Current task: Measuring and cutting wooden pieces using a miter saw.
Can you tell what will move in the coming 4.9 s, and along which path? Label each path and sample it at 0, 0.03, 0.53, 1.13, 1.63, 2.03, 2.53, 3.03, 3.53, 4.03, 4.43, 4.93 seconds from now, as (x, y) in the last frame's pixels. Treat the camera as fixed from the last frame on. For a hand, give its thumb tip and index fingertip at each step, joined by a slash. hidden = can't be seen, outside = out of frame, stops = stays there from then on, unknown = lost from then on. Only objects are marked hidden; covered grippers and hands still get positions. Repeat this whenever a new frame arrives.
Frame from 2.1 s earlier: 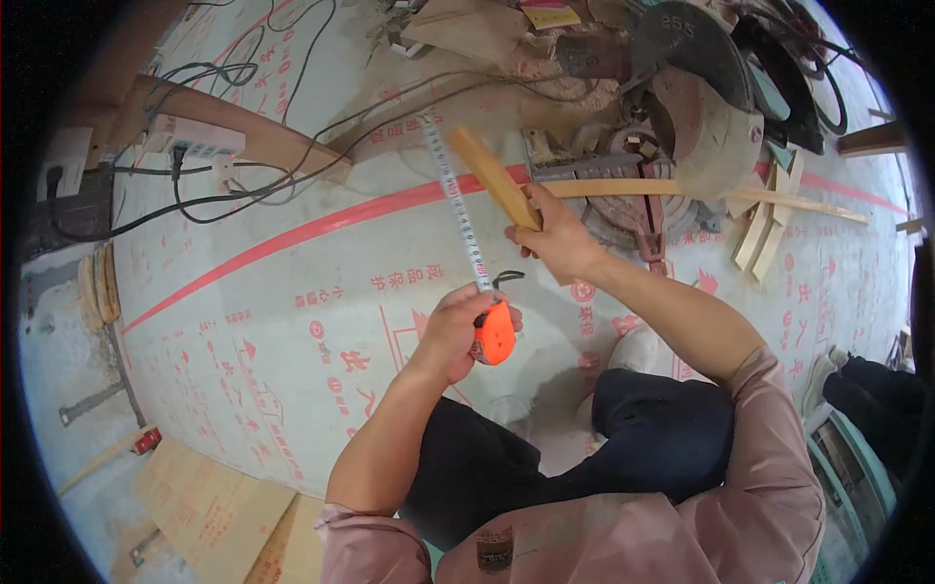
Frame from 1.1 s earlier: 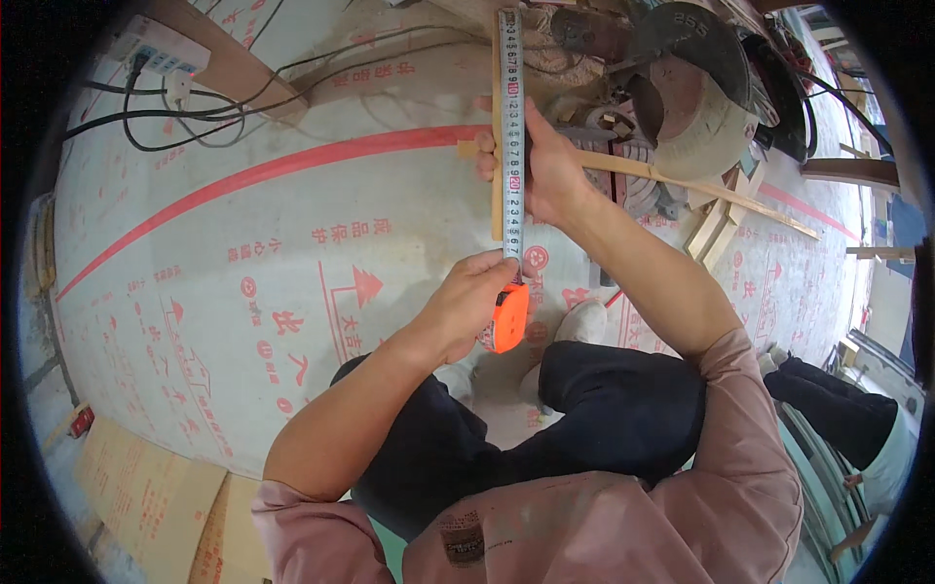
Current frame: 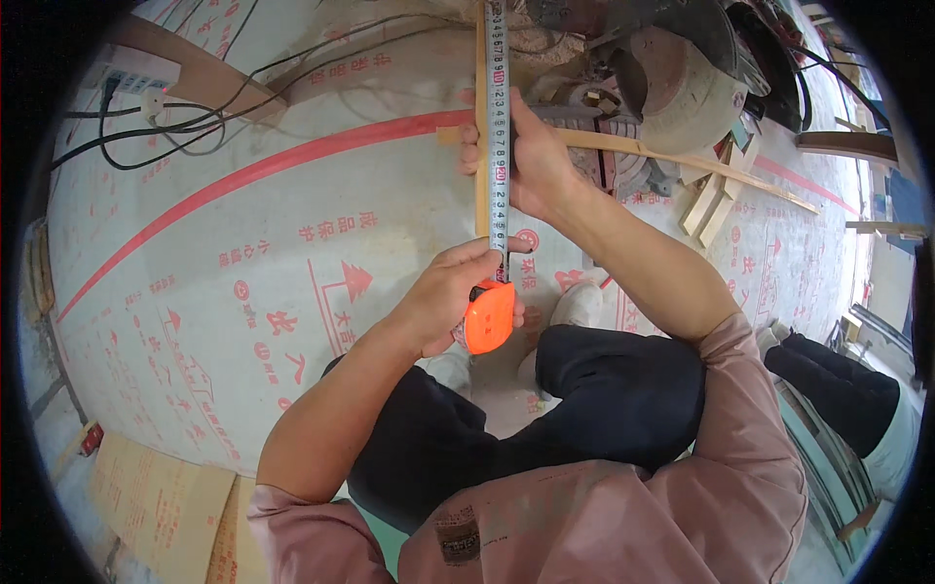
orange tape measure: (489, 317) (490, 317) (484, 315) (485, 312) (484, 313) (484, 304) (424, 260) (419, 238) stops
short wooden piece: (482, 124) (483, 124) (483, 127) (487, 126) (489, 127) (505, 122) (504, 159) (518, 134) (505, 139) (521, 129) (530, 125) (526, 123)
long wooden strip: (643, 149) (643, 149) (643, 149) (643, 149) (643, 149) (643, 149) (643, 149) (643, 149) (685, 147) (683, 135) (696, 131) (697, 133)
left hand: (498, 251)/(525, 253) (498, 251)/(525, 252) (495, 248)/(522, 248) (497, 246)/(524, 247) (495, 247)/(521, 253) (494, 240)/(512, 267) (438, 210)/(434, 226) (424, 171)/(406, 157) (427, 137)/(419, 138) (443, 126)/(442, 132) (442, 120)/(444, 125) (449, 129)/(448, 127)
right hand: (510, 92)/(458, 103) (511, 91)/(460, 102) (513, 89)/(462, 101) (518, 91)/(469, 101) (517, 92)/(468, 101) (521, 101)/(477, 112) (532, 182)/(533, 154) (524, 143)/(515, 129) (558, 163)/(555, 154) (598, 131)/(603, 129) (588, 140)/(601, 125) (586, 135)/(595, 123)

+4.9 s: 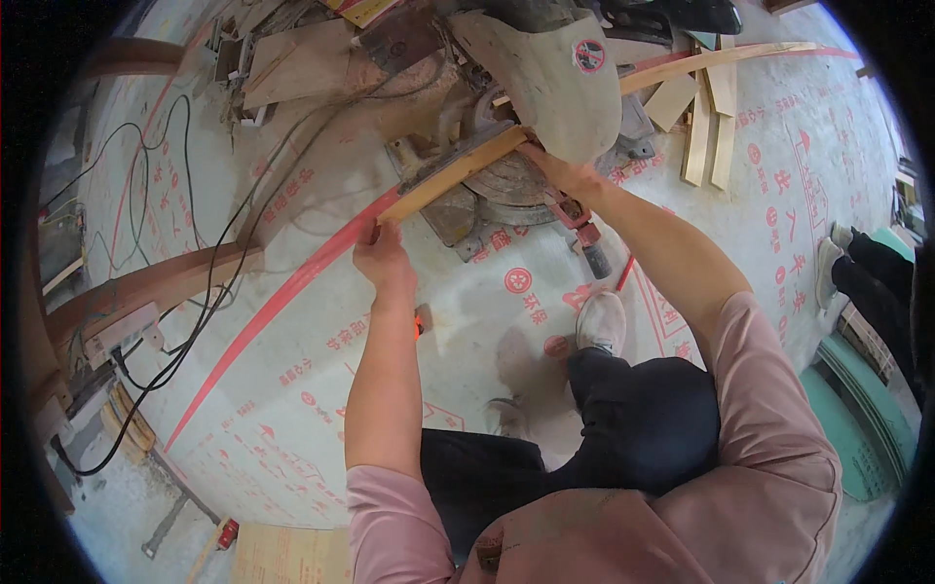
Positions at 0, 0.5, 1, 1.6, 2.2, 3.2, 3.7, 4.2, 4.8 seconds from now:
long wooden strip: (627, 83) (629, 81) (642, 77) (655, 70) (662, 67) (661, 67) (665, 68) (659, 64) (771, 39)
miter saw: (544, 64) (544, 64) (544, 64) (544, 64) (544, 64) (544, 64) (544, 64) (514, 40) (541, 96)
left hand: (388, 217)/(388, 215) (386, 220)/(389, 218) (388, 220)/(386, 219) (391, 220)/(391, 215) (398, 216)/(392, 212) (396, 215)/(388, 213) (407, 208)/(401, 206) (403, 212)/(384, 215) (417, 199)/(400, 205)
right hand: (520, 145)/(524, 127) (519, 146)/(520, 128) (522, 146)/(521, 126) (520, 146)/(523, 129) (523, 149)/(525, 131) (523, 147)/(523, 127) (540, 148)/(539, 131) outside (633, 32)/(656, 1)

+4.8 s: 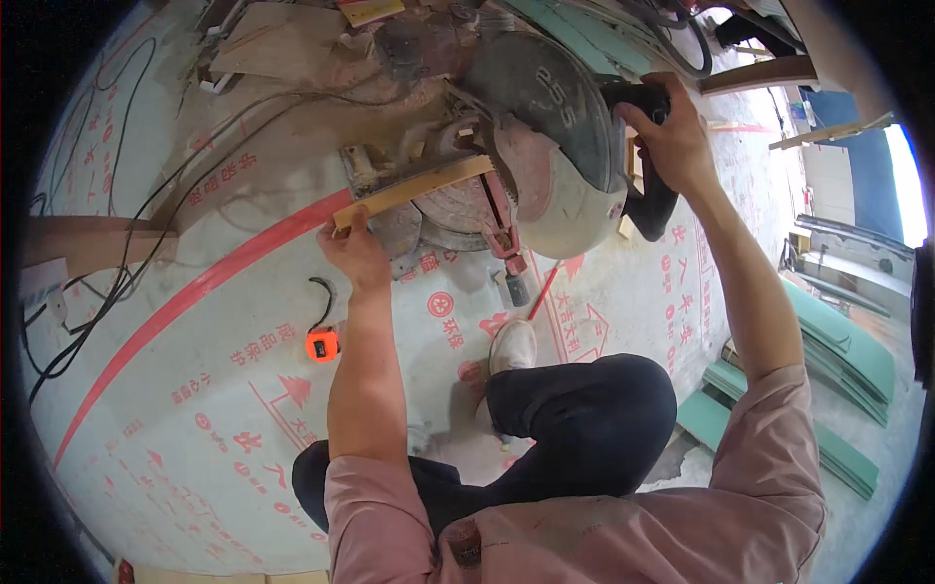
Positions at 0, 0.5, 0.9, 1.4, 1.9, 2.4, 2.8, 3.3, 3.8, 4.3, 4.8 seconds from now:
short wooden piece: (415, 187) (411, 185) (409, 186) (410, 188) (408, 189) (407, 188) (406, 189) (417, 204) (401, 296) (423, 289) (402, 293)
long wooden strip: (716, 127) (697, 127) (667, 127) (702, 125) (694, 124) (646, 127) (624, 130) (604, 134) (592, 136) (612, 137) (554, 169)
short wooden piece: hidden hidden hidden hidden hidden hidden hidden hidden (409, 305) (429, 299) (410, 304)
miter saw: (552, 134) (548, 152) (542, 162) (549, 144) (547, 149) (540, 160) (534, 166) (573, 104) (564, 110) stops
left hand: (359, 209)/(338, 212) (357, 210)/(337, 213) (355, 210)/(337, 213) (356, 210)/(336, 215) (352, 212)/(335, 216) (355, 210)/(333, 216) (354, 209)/(335, 214) (362, 225)/(341, 224) (353, 311)/(355, 317) (368, 309)/(366, 315) (367, 306)/(353, 309)
right hand: (620, 105)/(642, 86) (621, 141)/(645, 120) (618, 159)/(639, 136) (676, 103)/(639, 103) (671, 115)/(634, 114) (665, 148)/(633, 137) (651, 185)/(619, 170) (643, 23)/(624, 11) (532, 154)/(535, 163) (519, 157)/(509, 155) (422, 230)/(420, 234)

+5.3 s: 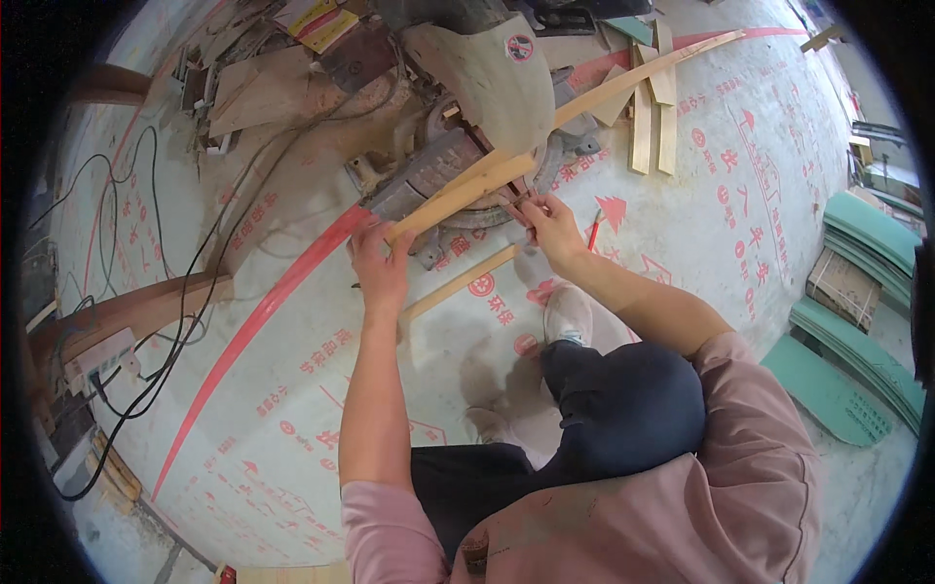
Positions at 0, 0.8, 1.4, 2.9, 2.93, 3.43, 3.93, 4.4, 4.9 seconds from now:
short wooden piece: (465, 197) (428, 187) (414, 184) (405, 195) (403, 196) (421, 181) (426, 177) (430, 174) (419, 180)
long wooden strip: (570, 111) (565, 109) (546, 97) (542, 99) (536, 102) (598, 71) (627, 60) (616, 65) (610, 65)
miter saw: (485, 66) (485, 66) (485, 66) (485, 66) (485, 66) (485, 66) (485, 66) (485, 66) (455, 62)
left hand: (407, 235)/(383, 226) (374, 221)/(362, 219) (369, 224)/(361, 227) (360, 239)/(357, 232) (366, 233)/(362, 226) (365, 234)/(357, 230) (378, 218)/(372, 211) (381, 214)/(376, 210) (371, 220)/(368, 221)
right hand: (522, 205)/(521, 209) (489, 151)/(482, 157) (478, 150)/(475, 148) (486, 147)/(475, 138) (490, 145)/(481, 136) (483, 143)/(481, 145) (487, 138)/(493, 136) (488, 138)/(492, 134) outside

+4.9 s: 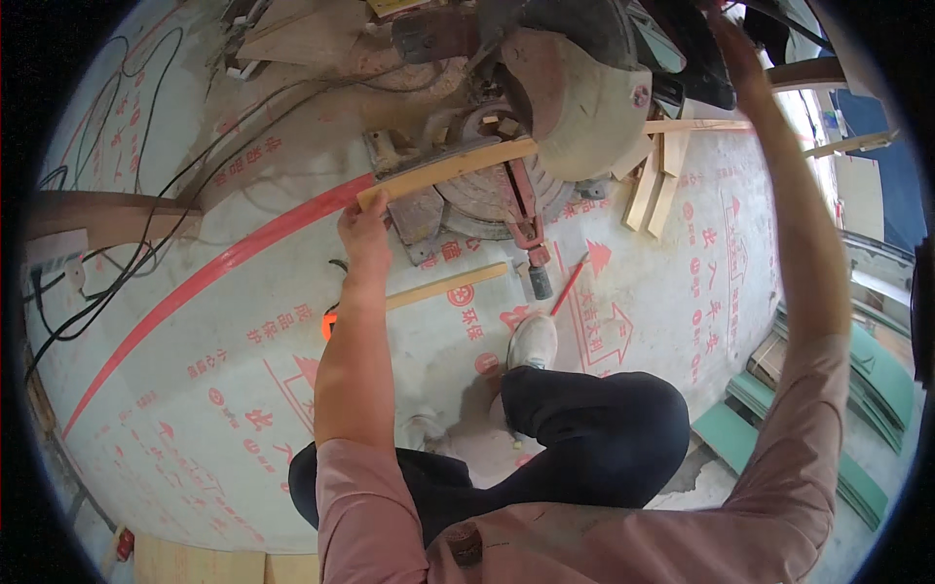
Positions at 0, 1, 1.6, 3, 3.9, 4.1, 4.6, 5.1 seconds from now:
short wooden piece: (444, 169) (445, 170) (445, 170) (444, 170) (444, 170) (446, 169) (445, 236) (453, 270)
long wooden strip: (654, 127) (744, 121) (744, 121) (732, 123) (680, 123) (660, 125) (674, 136) (674, 136)
short wooden piece: (443, 286) (443, 286) (443, 286) (443, 286) (443, 286) (443, 286) (443, 286) (462, 281)
short wooden piece: hidden hidden hidden hidden hidden hidden (452, 242) (456, 274)
miter saw: (579, 76) (581, 124) (569, 127) (572, 142) (571, 151) (571, 155) (590, 129) (573, 99)
left hand: (384, 193)/(378, 192) (384, 193)/(384, 190) (387, 192)/(385, 187) (386, 191)/(384, 186) (387, 192)/(385, 186) (389, 191)/(387, 187) (400, 285)/(402, 268) (413, 298)/(412, 285)
right hand: (693, 63)/(700, 32) (703, 101)/(681, 93) (718, 104)/(681, 96) (714, 127)/(679, 115) (705, 160)/(675, 141) (699, 176)/(672, 155) (712, 80)/(682, 78) (688, 104)/(698, 85)

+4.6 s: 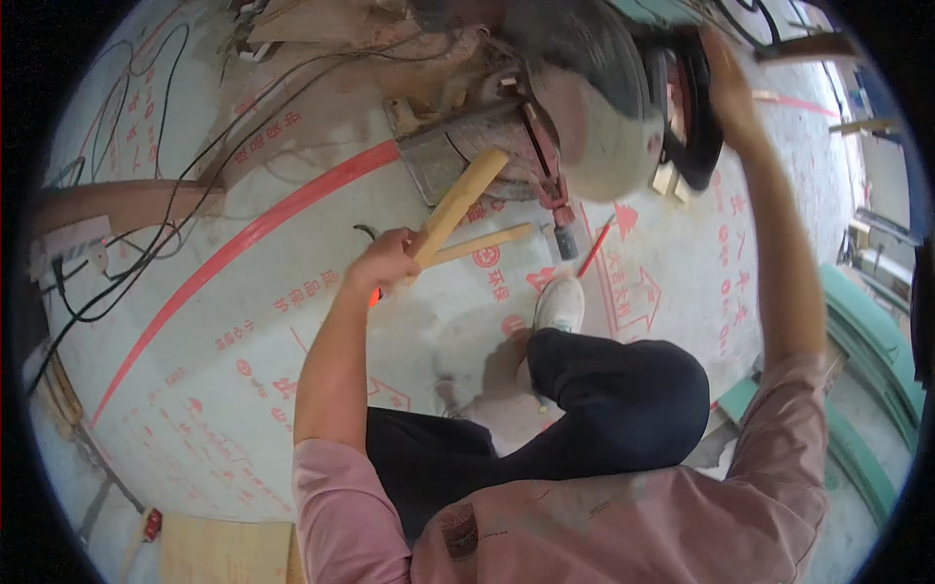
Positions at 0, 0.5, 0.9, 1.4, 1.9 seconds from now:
short wooden piece: (459, 203) (469, 237) (412, 248) (415, 256) (422, 262)
short wooden piece: (473, 245) (477, 247) (428, 256) (429, 261) (441, 269)
short wooden piece: (466, 209) (472, 241) (417, 251) (420, 259) (429, 266)
miter saw: (592, 88) (573, 59) stops
red pencil: (595, 247) (595, 247) (599, 245) (628, 279) (649, 305)
left hand: (416, 253)/(418, 237) (430, 267)/(429, 254) (386, 298)/(377, 279) (386, 305)/(379, 280) (407, 316)/(407, 291)
right hand: (711, 36)/(682, 36) (693, 63)/(702, 45) (584, 251)/(590, 255) (615, 281)/(621, 286) (623, 318)/(626, 317)

